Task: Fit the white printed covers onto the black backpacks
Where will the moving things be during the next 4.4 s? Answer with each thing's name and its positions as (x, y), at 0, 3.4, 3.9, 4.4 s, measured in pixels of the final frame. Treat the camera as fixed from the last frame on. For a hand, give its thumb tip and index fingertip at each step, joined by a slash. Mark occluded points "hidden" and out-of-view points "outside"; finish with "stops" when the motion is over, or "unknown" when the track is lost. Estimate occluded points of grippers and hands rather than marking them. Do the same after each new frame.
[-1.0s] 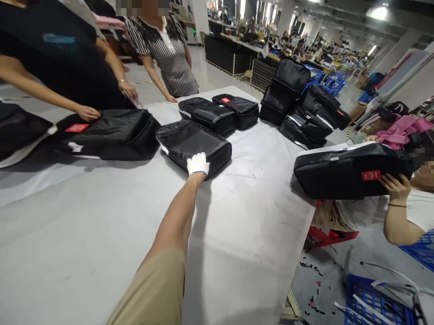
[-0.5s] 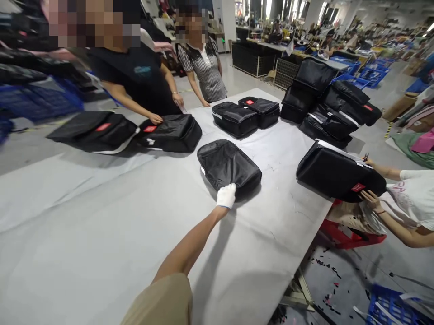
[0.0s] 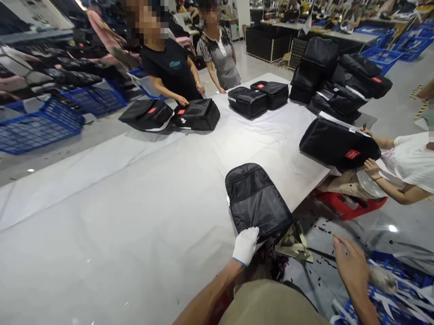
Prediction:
black backpack with white trim: (256, 201) (214, 255) (220, 256) (226, 257)
right hand: (334, 242)/(329, 236) (283, 269)/(272, 248) (277, 238)/(275, 244) (296, 249)/(293, 253)

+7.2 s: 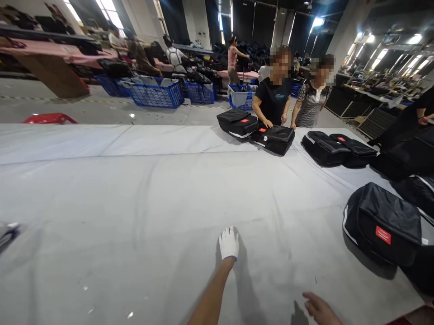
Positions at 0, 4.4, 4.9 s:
black backpack with white NEW YORK panel: (238, 124) outside outside
left hand: (234, 235)/(232, 228) outside unknown
right hand: (304, 303)/(303, 298) outside unknown

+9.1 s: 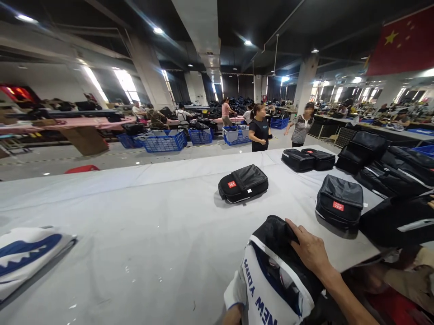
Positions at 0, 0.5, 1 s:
black backpack with white NEW YORK panel: (279, 271) (276, 274) (285, 256)
right hand: (294, 239)/(286, 221) (287, 239)/(282, 221) (293, 224)/(287, 210)

